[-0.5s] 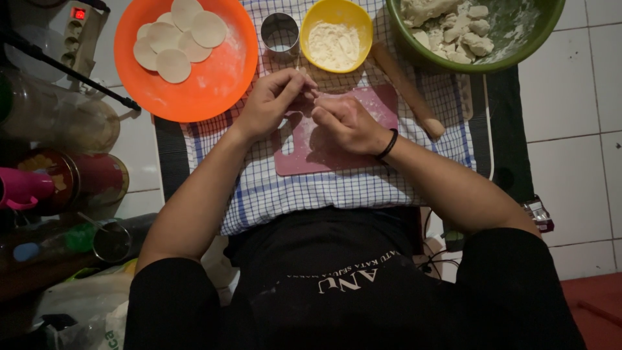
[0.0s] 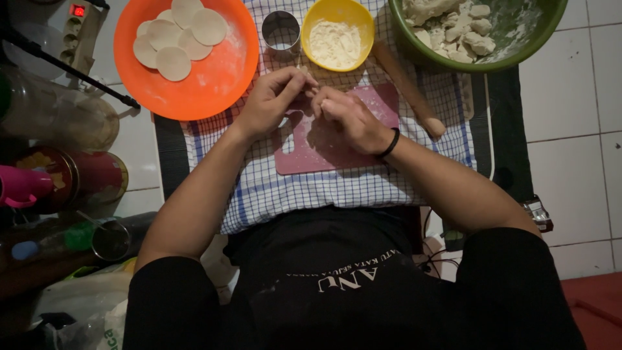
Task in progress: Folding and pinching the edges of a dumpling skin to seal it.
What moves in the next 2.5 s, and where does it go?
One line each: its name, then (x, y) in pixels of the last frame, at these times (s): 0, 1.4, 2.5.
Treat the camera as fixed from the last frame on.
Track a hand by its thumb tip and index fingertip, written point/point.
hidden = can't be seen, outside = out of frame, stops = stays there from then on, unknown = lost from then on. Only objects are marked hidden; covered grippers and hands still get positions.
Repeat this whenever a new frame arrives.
right hand: (327, 99)/(320, 118) (325, 94)/(305, 107) (315, 111)/(322, 130)

